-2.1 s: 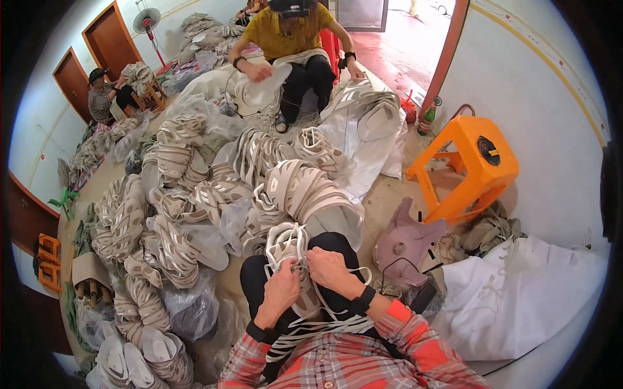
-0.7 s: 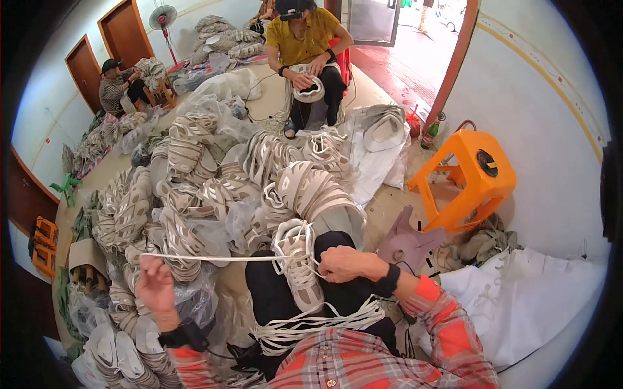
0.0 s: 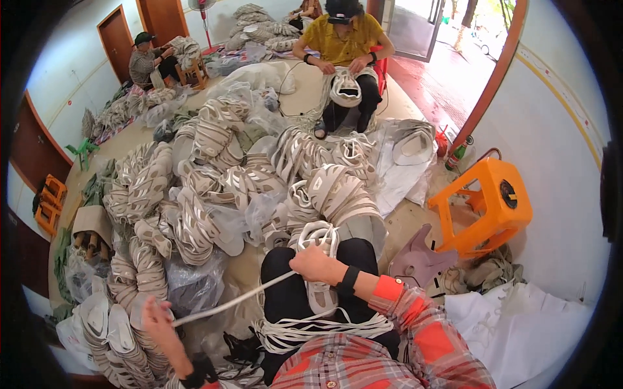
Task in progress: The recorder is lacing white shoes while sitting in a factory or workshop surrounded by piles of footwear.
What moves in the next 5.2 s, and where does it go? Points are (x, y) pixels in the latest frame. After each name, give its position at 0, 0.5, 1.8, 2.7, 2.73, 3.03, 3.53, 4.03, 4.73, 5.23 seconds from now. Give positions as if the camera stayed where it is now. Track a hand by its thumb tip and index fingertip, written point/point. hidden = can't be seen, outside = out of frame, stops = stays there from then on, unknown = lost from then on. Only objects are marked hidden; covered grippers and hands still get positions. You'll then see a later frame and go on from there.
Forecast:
white shoelace: (243, 297) (292, 259) (302, 261) (302, 261) (301, 262) (300, 261) (350, 239) (391, 237) (325, 258) (307, 256)
left hand: (156, 305)/(156, 297) (273, 273)/(274, 271) (301, 264)/(301, 267) (302, 265)/(302, 271) (302, 265)/(302, 271) (244, 276)/(252, 269) (295, 276)/(301, 273) (317, 269)/(319, 260) (314, 252)/(318, 246) (278, 262)/(281, 262)
right hand: (304, 271)/(304, 267) (314, 259)/(315, 251) (314, 259)/(309, 256) (310, 260)/(308, 261) (312, 261)/(309, 262) (342, 225)/(344, 226) (438, 195)/(437, 194) (494, 195)/(493, 190) (345, 259)/(343, 254) (335, 258)/(334, 253)

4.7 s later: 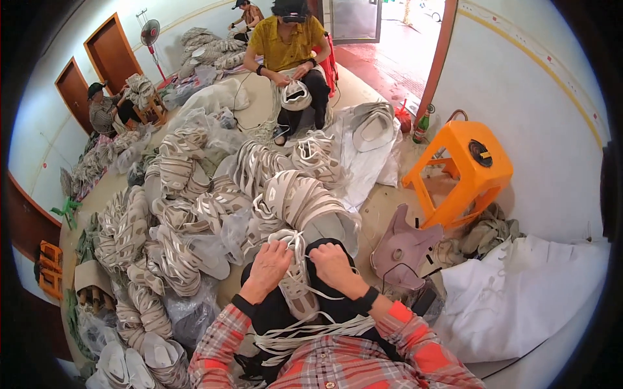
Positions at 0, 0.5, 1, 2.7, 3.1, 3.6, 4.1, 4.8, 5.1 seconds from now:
white shoelace: (297, 264) (280, 266) (285, 266) (277, 265) (288, 265) (300, 264) (297, 261) (296, 261) (291, 260)
left hand: (284, 260)/(287, 254) (253, 276)/(257, 276) (264, 269)/(266, 261) (208, 277)/(213, 278) (249, 275)/(246, 270) (294, 258)/(294, 253) (291, 263)/(293, 258) (290, 259)/(286, 258) (284, 247)/(284, 254)
right hand: (318, 261)/(316, 257) (309, 262)/(307, 257) (308, 254)/(305, 251) (319, 279)/(323, 275) (314, 265)/(320, 261) (311, 262)/(313, 259) (309, 260)/(310, 258) (304, 255)/(307, 256) (301, 264)/(303, 262)

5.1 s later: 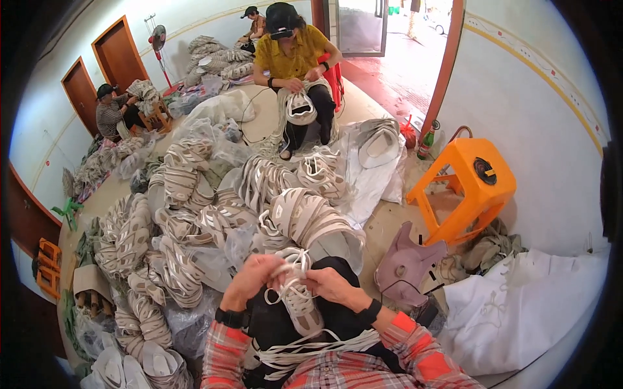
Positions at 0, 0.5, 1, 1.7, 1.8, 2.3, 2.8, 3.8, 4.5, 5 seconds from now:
beige and white shoe upper: (299, 294) (295, 297) (287, 307) (291, 299) (290, 296) (267, 235) stops
beige and white shoe upper: hidden hidden hidden hidden hidden (332, 238) (295, 296) (291, 291) stops
white shoelace: (293, 278) (290, 266) (282, 283) (293, 297) (293, 297) hidden hidden hidden hidden hidden
white shoelace: hidden hidden hidden hidden hidden hidden hidden hidden (297, 335) (256, 330)
stack of nested shoe uppers: (314, 224) (314, 224) (314, 224) (304, 227) (303, 224) (288, 215) (314, 220) stops
left hand: (287, 266)/(286, 273) (277, 255)/(284, 261) (275, 294)/(280, 293) (286, 265)/(286, 260) (285, 263)/(281, 260) (315, 231)/(314, 223) (282, 278)/(277, 268) (273, 273)/(275, 270) (293, 341)/(293, 334) (111, 335)/(113, 332)
right hand: (304, 283)/(305, 281) (299, 252)/(301, 253) (287, 291)/(282, 287) (334, 246)/(342, 229) (338, 235)/(344, 225) (324, 212)/(327, 207) (301, 276)/(295, 268) (284, 276)/(288, 268) (304, 332)/(310, 331) (399, 287)/(398, 285)

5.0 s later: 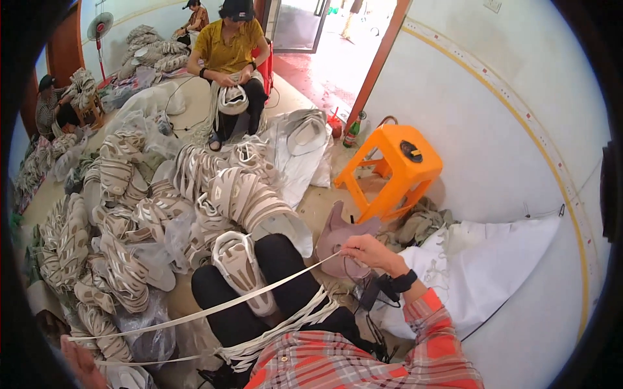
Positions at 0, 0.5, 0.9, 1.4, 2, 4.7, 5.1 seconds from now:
beige and white shoe upper: (243, 272) (243, 272) (243, 272) (241, 271) (239, 270) (232, 262) (232, 262)
white shoelace: (219, 308) (265, 318) (260, 287) (256, 292) (256, 291) hidden hidden
left hand: (74, 348)/(75, 345) outside (223, 314)/(220, 308) (248, 296)/(243, 290) (250, 297)/(244, 290) (157, 329)/(167, 328) (264, 281)/(260, 276)
right hand: (345, 252)/(343, 251) (365, 235)/(360, 233) (270, 281)/(269, 281) (265, 289)/(264, 286) (262, 284)/(259, 281) (281, 287)/(274, 285) (285, 280)/(282, 278)

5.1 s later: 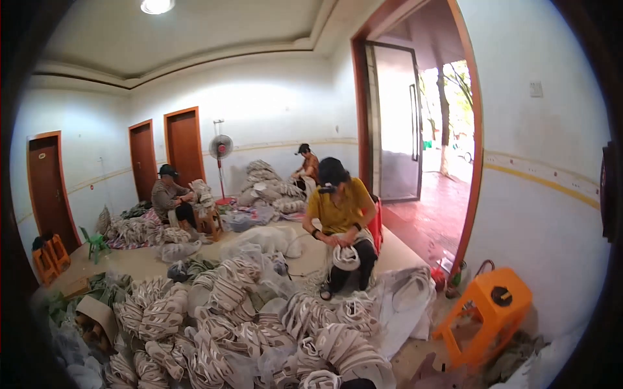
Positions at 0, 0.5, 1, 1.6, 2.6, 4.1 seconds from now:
beige and white shoe upper: (320, 381) (320, 381) (320, 381) (320, 381) outside outside
right hand: outside (405, 355)/(399, 347) (384, 369)/(380, 368) outside (389, 321)/(375, 328) outside

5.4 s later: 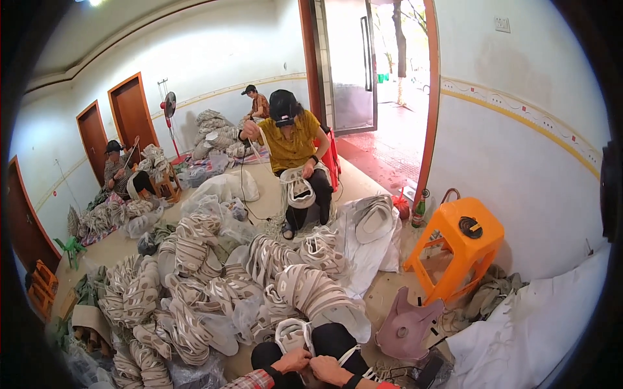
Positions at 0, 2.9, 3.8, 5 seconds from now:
white shoelace: (311, 362) (276, 375) (318, 372) (302, 368)
left hand: (309, 361)/(310, 361) (264, 384)/(266, 387) outside (302, 375)/(299, 375)
right hand: (310, 367)/(315, 369) (256, 361)/(260, 357) outside (311, 366)/(306, 368)

